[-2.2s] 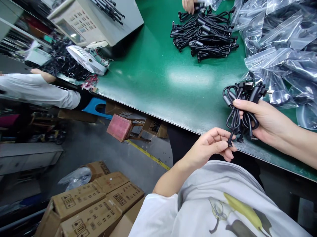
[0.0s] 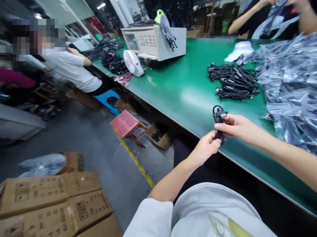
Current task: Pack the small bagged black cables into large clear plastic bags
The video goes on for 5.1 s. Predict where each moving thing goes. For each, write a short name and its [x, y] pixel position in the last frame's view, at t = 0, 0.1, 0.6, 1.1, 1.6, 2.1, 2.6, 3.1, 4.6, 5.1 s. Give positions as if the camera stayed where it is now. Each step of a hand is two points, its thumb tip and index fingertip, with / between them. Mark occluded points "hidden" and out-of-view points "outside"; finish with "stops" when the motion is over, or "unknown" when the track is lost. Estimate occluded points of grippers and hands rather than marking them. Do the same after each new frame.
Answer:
coiled black cable: [219, 123] [226, 121] [224, 131] [236, 143] [237, 196] [246, 219] [242, 176] [239, 168] hidden hidden
left hand: [221, 139]/[224, 138] [224, 139]/[226, 138] [220, 144]/[227, 145] [231, 161]/[230, 152] [211, 186]/[220, 188] [213, 213]/[231, 216] [237, 183]/[239, 195] [232, 177]/[234, 171] unknown
right hand: [214, 126]/[219, 130] [219, 125]/[223, 129] [232, 137]/[230, 117] [239, 150]/[245, 142] [252, 216]/[263, 219] [264, 209]/outside [253, 179]/[249, 182] [245, 169]/[240, 168] unknown

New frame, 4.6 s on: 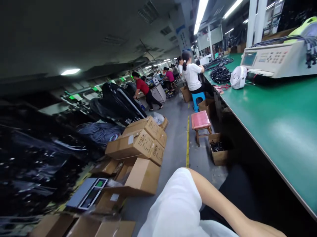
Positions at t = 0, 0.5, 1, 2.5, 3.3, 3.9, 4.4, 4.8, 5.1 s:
coiled black cable: hidden hidden [310, 198] outside outside outside outside outside outside

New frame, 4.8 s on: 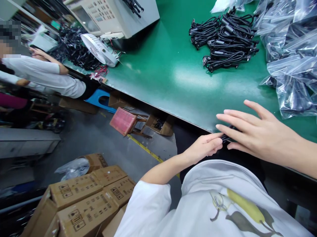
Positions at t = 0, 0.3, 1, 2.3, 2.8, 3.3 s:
coiled black cable: [225, 138] [224, 141] [222, 151] hidden hidden hidden
left hand: [226, 139]/[231, 138] [224, 145]/[219, 128] [220, 151]/[231, 145] [254, 86]/[251, 78] [246, 100]/[256, 97] [120, 78]/[151, 87]
right hand: [229, 141]/[216, 133] [223, 149]/[216, 148] [235, 150]/[228, 152] unknown

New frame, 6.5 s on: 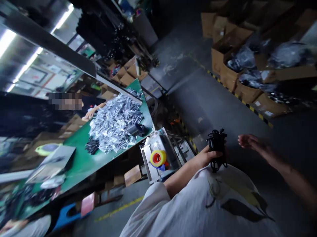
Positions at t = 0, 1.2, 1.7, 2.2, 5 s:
bunch of coiled black cables: [216, 149] [157, 31] [133, 19] [114, 31] [54, 72]
left hand: [223, 156]/[226, 146] [155, 23]/[156, 27] [133, 16]/[135, 19] [114, 27]/[114, 29] [49, 74]/[53, 75]
right hand: [247, 137]/[240, 138] [161, 34]/[159, 35] unknown

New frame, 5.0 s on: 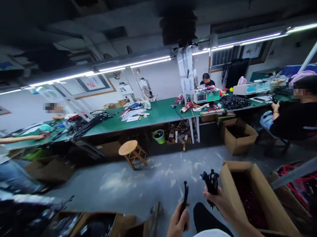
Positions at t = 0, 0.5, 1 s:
bunch of coiled black cables: [212, 186] [150, 124] [115, 121]
right hand: [203, 196]/[203, 194] [146, 126]/[145, 127] [113, 121]/[114, 123]

